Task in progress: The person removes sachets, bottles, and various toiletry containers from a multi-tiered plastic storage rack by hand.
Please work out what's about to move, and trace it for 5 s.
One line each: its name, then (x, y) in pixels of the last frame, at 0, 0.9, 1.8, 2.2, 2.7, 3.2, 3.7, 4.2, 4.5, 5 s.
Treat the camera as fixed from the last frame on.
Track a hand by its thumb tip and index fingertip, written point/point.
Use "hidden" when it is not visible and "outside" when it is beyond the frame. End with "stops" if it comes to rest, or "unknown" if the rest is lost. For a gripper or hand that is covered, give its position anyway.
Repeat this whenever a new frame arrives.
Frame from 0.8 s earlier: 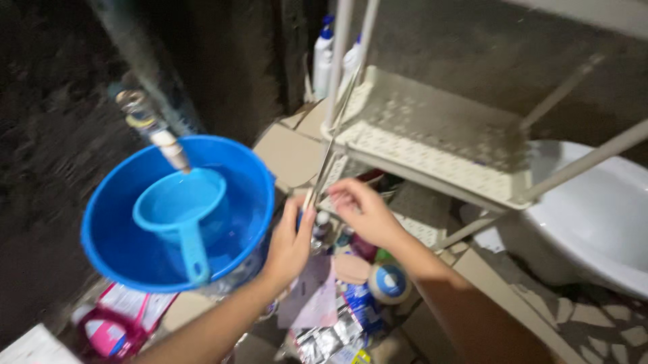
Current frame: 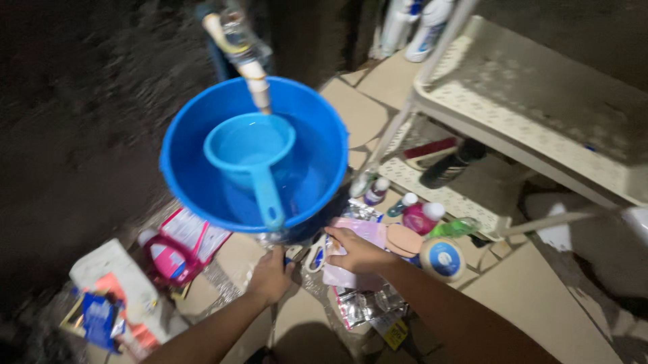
knife with blue handle: (294, 254) (152, 239) (150, 246) stops
black bottle: (451, 165) (451, 165) (459, 161) (479, 185) (510, 222) (509, 268) (489, 244) stops
cream scrub brush with red bristles: (430, 153) (430, 153) (430, 153) (430, 153) (430, 153) (430, 153) (430, 153) (430, 153) (424, 165) (454, 172)
left hand: (291, 264)/(282, 252) (126, 246)/(129, 230) (450, 175)/(458, 150) (459, 173)/(464, 162) (503, 226)/(533, 226) (513, 264)/(538, 261) (485, 212)/(497, 195) (436, 194)/(426, 184) (419, 181)/(415, 177) (449, 181)/(426, 173)
right hand: (329, 263)/(327, 230) (216, 271)/(217, 233) (454, 197)/(455, 181) (470, 216)/(474, 199) (499, 231)/(518, 198) (532, 253)/(562, 224) (528, 230)/(567, 219) (480, 238)/(489, 214) (487, 249)/(489, 230) (473, 219)/(489, 186)

